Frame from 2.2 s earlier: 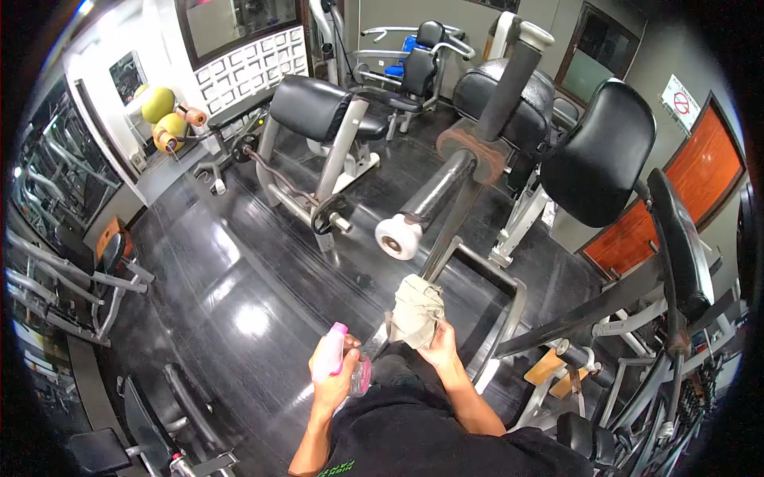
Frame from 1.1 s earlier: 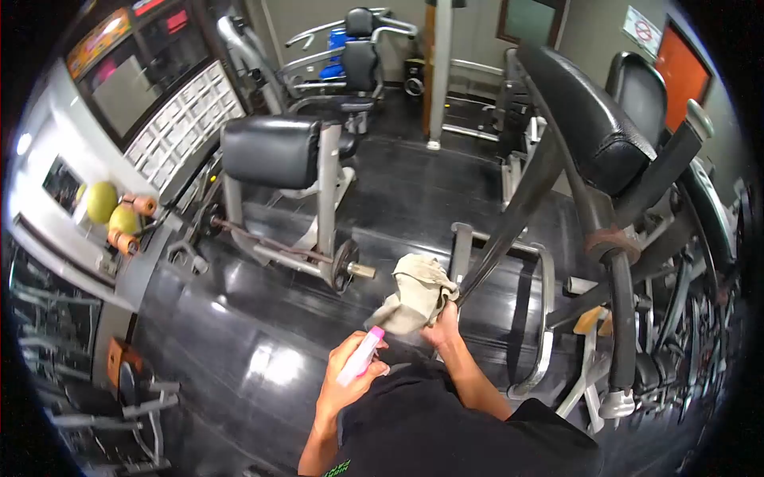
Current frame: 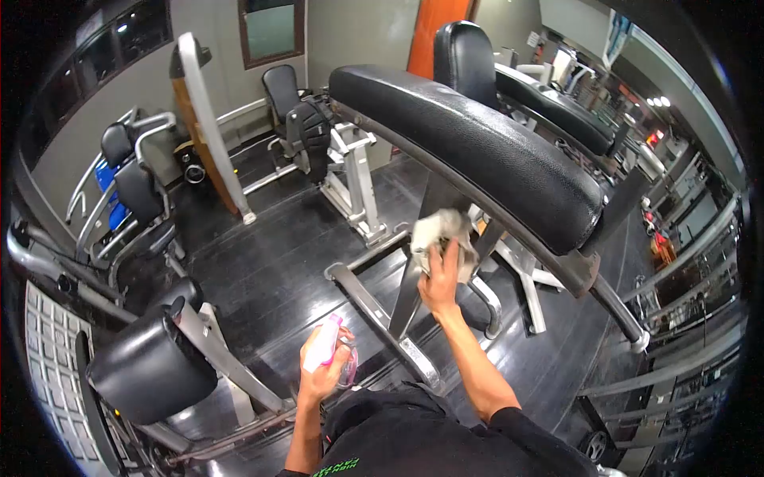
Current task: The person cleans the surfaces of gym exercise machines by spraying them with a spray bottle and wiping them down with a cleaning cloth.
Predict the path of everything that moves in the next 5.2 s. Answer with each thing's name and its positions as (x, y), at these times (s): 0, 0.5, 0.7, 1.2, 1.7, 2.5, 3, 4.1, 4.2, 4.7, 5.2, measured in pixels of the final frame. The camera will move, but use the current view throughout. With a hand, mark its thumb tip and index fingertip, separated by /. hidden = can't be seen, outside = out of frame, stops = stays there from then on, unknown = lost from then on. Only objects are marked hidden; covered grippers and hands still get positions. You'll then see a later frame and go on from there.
clear spray bottle with pink nozzle: (332, 354) (321, 353) (313, 358) (324, 360) (320, 380) (463, 406) (539, 381) (563, 260) (566, 252) (581, 202) (553, 214)
beige cleaning cloth: (442, 242) (414, 275) (410, 297) (485, 247) (413, 340) (438, 364) (543, 345) (566, 288) (563, 285) (554, 267) (545, 240)
left hand: (348, 346)/(344, 332) (335, 348)/(333, 334) (328, 351)/(326, 339) (338, 356)/(336, 345) (332, 375)/(329, 364) (472, 396)/(467, 388) (547, 372)/(547, 365) (564, 245)/(560, 244) (567, 236)/(562, 235) (583, 184)/(577, 186) (553, 201)/(547, 194)
right hand: (428, 266)/(431, 240) (406, 264)/(400, 258) (407, 311)/(404, 299) (470, 260)/(486, 249) (425, 326)/(423, 319) (447, 354)/(438, 349) (562, 335)/(547, 329) (578, 280)/(567, 276) (574, 276)/(562, 273) (560, 254)/(548, 253) (550, 224)/(538, 225)

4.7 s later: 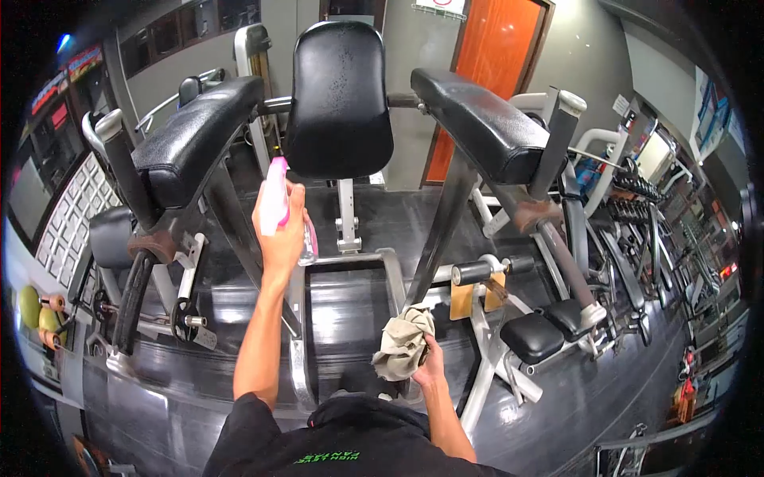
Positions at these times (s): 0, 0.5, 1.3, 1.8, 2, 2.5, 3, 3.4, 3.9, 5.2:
clear spray bottle with pink nozzle: (286, 212) (321, 237) (274, 215) (273, 210) (270, 214) (260, 221) (262, 218) (267, 223) stops
beige cleaning cloth: (403, 343) (401, 301) (364, 66) (349, 121) (358, 102) (303, 58) (323, 48) (363, 49) (380, 58) (309, 135)
left hand: (302, 185)/(297, 187) (333, 221)/(330, 210) (283, 205)/(280, 206) (282, 203)/(280, 203) (278, 208)/(275, 206) (265, 213)/(263, 211) (269, 211)/(266, 209) (274, 216)/(271, 216) stops
right hand: (425, 333)/(409, 323) (425, 284)/(407, 278) (346, 76)/(344, 51) (347, 146)/(328, 130) (354, 123)/(350, 100) (295, 71)/(283, 62) (310, 65)/(292, 59) (343, 52)/(340, 30) (363, 63)/(367, 43) (306, 156)/(285, 142)

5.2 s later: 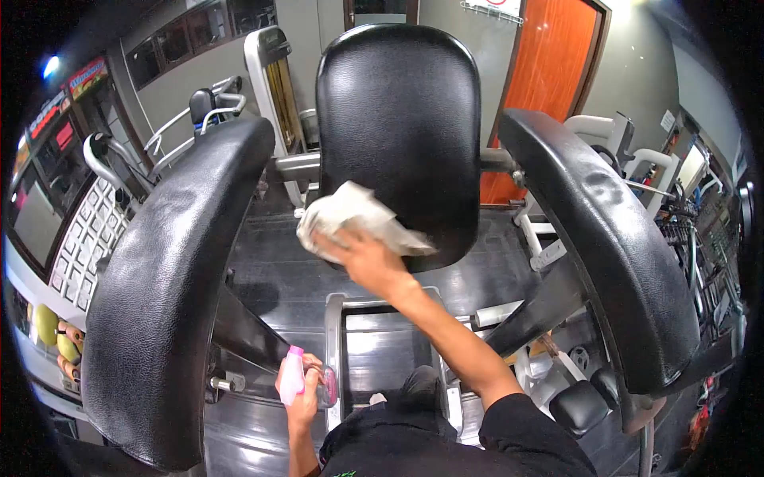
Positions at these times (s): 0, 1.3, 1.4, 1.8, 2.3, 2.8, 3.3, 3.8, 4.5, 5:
beige cleaning cloth: (353, 223) (375, 268) (391, 270) (412, 222) (365, 280) (489, 245) (446, 273) (472, 267) (450, 255) (450, 257)
left hand: (314, 368)/(309, 363) (314, 372)/(309, 367) (315, 374)/(310, 369) (307, 381)/(301, 376) (316, 380)/(311, 375) (323, 370)/(318, 366) (316, 367)/(312, 362) (309, 379)/(304, 374) (320, 376)/(316, 371) (325, 376)/(322, 373)
right hand: (351, 256)/(317, 239) (372, 296)/(356, 275) (391, 296)/(375, 277) (383, 246)/(379, 220) (363, 302)/(348, 292) (458, 261)/(465, 244) (426, 294)/(432, 276) (452, 278)/(476, 261) (427, 280)/(433, 256) (429, 282)/(432, 259)

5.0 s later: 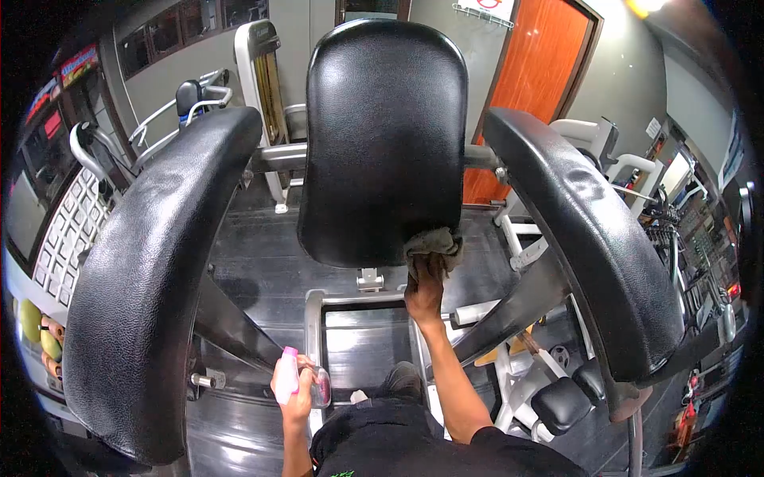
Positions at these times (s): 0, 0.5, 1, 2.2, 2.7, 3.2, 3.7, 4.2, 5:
clear spray bottle with pink nozzle: (300, 380) (309, 377) (350, 368) (453, 268) (455, 241) (456, 231) (456, 231) (458, 232) (427, 238)
beige cleaning cloth: (432, 250) (433, 251) (440, 274) (490, 269) (490, 242) (485, 241) (483, 242) (487, 248) (478, 172)
left hand: (307, 368)/(304, 366) (319, 364)/(315, 361) (373, 366)/(365, 352) (473, 256)/(467, 247) (472, 229)/(464, 205) (472, 218)/(468, 213) (472, 218)/(466, 217) (477, 218)/(468, 215) (443, 225)/(436, 221)
right hand: (410, 275)/(415, 252) (420, 277)/(419, 254) (440, 283)/(444, 261) (489, 278)/(493, 262) (484, 254)/(489, 235) (484, 252)/(485, 239) (485, 251)/(484, 234) (484, 260)/(488, 239) (478, 172)/(482, 157)

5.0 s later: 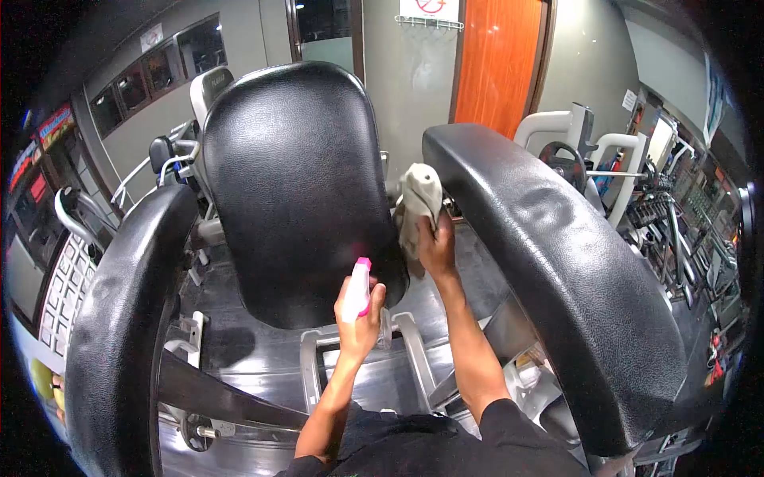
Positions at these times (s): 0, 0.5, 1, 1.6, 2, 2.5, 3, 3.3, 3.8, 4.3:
clear spray bottle with pink nozzle: (364, 301) (364, 303) (362, 303) (361, 305) (385, 344) (398, 369) (428, 394) (463, 453) outside outside
beige cleaning cloth: (418, 211) (409, 202) (419, 197) (414, 191) (424, 304) (437, 342) (418, 353) (444, 389) (464, 398) (538, 411)
left hand: (380, 283)/(373, 279) (380, 288)/(373, 283) (380, 288)/(373, 283) (376, 291)/(369, 285) (406, 345)/(409, 327) (416, 370)/(422, 358) (436, 421)/(436, 362) (431, 411)/(440, 372) (452, 409)/(449, 342) (512, 418)/(514, 346)
right hand: (417, 212)/(421, 192) (413, 234)/(404, 212) (414, 225)/(414, 200) (412, 227)/(398, 207) (439, 307)/(442, 281) (455, 346)/(474, 317) (404, 417)/(439, 372) (452, 441)/(475, 427) outside outside

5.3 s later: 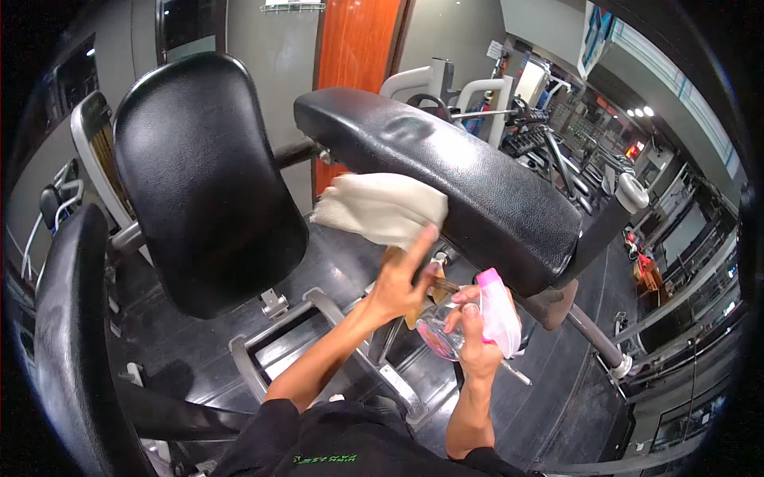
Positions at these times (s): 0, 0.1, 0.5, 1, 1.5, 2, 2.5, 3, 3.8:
clear spray bottle with pink nozzle: (475, 324) (483, 324) (513, 305) (511, 309) (509, 308) stops
beige cleaning cloth: (382, 209) (401, 228) (333, 160) (381, 205) (374, 162) (411, 167) (393, 172) (364, 165) (361, 140)
left hand: (428, 267)/(426, 227) (443, 274)/(457, 242) (377, 175)/(375, 148) (411, 211)/(409, 165) (398, 174)/(373, 134) (447, 207)/(452, 170) (411, 189)/(410, 146) (378, 174)/(385, 130) (390, 152)/(386, 124)
right hand: (464, 304)/(468, 290) (480, 311)/(483, 297) (510, 282)/(509, 266) (521, 280)/(517, 263) (520, 287)/(515, 268) (524, 288)/(517, 271) (517, 288)/(517, 269) stops

